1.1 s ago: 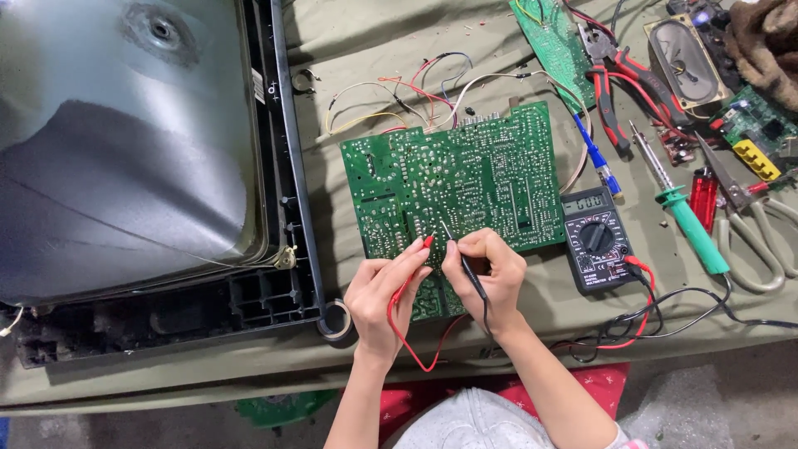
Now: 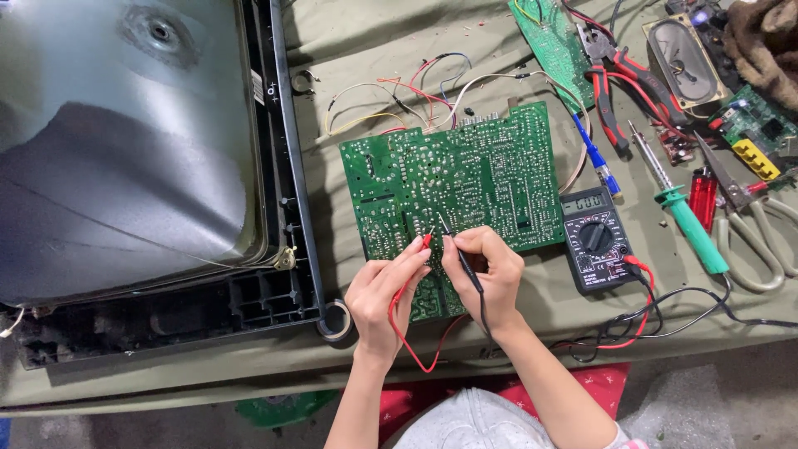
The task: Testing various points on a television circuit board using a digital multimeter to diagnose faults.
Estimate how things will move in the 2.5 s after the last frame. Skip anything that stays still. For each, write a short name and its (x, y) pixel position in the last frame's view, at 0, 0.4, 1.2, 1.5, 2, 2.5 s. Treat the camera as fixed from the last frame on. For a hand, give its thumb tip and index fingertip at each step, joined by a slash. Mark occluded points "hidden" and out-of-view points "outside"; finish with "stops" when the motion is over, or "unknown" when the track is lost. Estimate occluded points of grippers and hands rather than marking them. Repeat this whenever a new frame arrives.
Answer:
red multimeter probe: (420, 249) (420, 249) (448, 303) (473, 339) (498, 408) (480, 408)
black multimeter probe: (464, 262) (464, 263) (483, 356) (507, 389) outside outside
multimeter rotary dial: (596, 237) (596, 237) (596, 237) (596, 237) (602, 253) (636, 308)
left hand: (426, 263)/(430, 251) (425, 262)/(429, 253) (454, 334)/(467, 312) (479, 375)/(485, 358) (502, 448)/(504, 433) outside/(489, 438)
right hand: (447, 235)/(454, 252) (445, 236)/(453, 250) (476, 341)/(479, 323) (555, 323)/(563, 303) (600, 249)/(602, 247) (536, 425)/(520, 402)

